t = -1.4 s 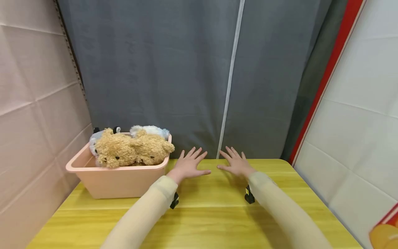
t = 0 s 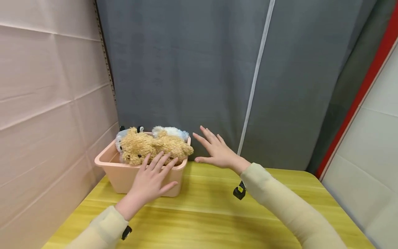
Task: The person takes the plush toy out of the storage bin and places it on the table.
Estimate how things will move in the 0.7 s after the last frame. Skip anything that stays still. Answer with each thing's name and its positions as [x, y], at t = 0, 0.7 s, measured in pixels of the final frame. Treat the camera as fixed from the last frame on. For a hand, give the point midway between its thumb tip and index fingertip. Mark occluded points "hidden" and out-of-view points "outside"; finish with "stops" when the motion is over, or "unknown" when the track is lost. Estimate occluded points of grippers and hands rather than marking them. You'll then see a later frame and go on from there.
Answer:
left hand: [176, 172] [163, 172]
right hand: [194, 147] [160, 154]

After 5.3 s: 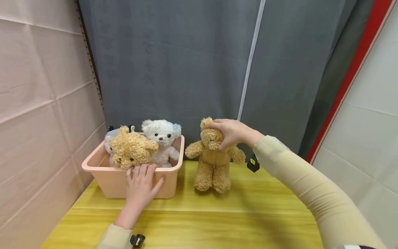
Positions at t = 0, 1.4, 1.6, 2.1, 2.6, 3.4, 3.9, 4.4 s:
tan teddy bear: [213, 156] [206, 165] [206, 163] [205, 158] [205, 158] [205, 154] stops
right hand: [212, 138] [199, 159] [199, 157] [199, 153] [200, 153] [195, 174] [179, 158] [163, 132]

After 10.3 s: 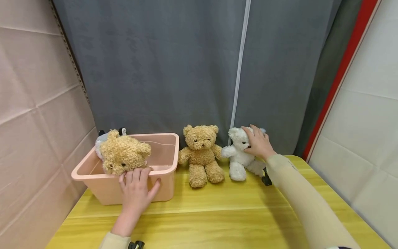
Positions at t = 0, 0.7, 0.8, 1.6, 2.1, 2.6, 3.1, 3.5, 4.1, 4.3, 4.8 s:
tan teddy bear: [124, 154] [124, 154] [124, 154] [124, 154] [124, 154] [124, 154] [121, 153] [124, 153] [126, 152] [130, 151] [137, 151]
right hand: [244, 139] [248, 142] [250, 144] [244, 158] [205, 159] [132, 160] [120, 156] [125, 149] [125, 143] [129, 138] [140, 132]

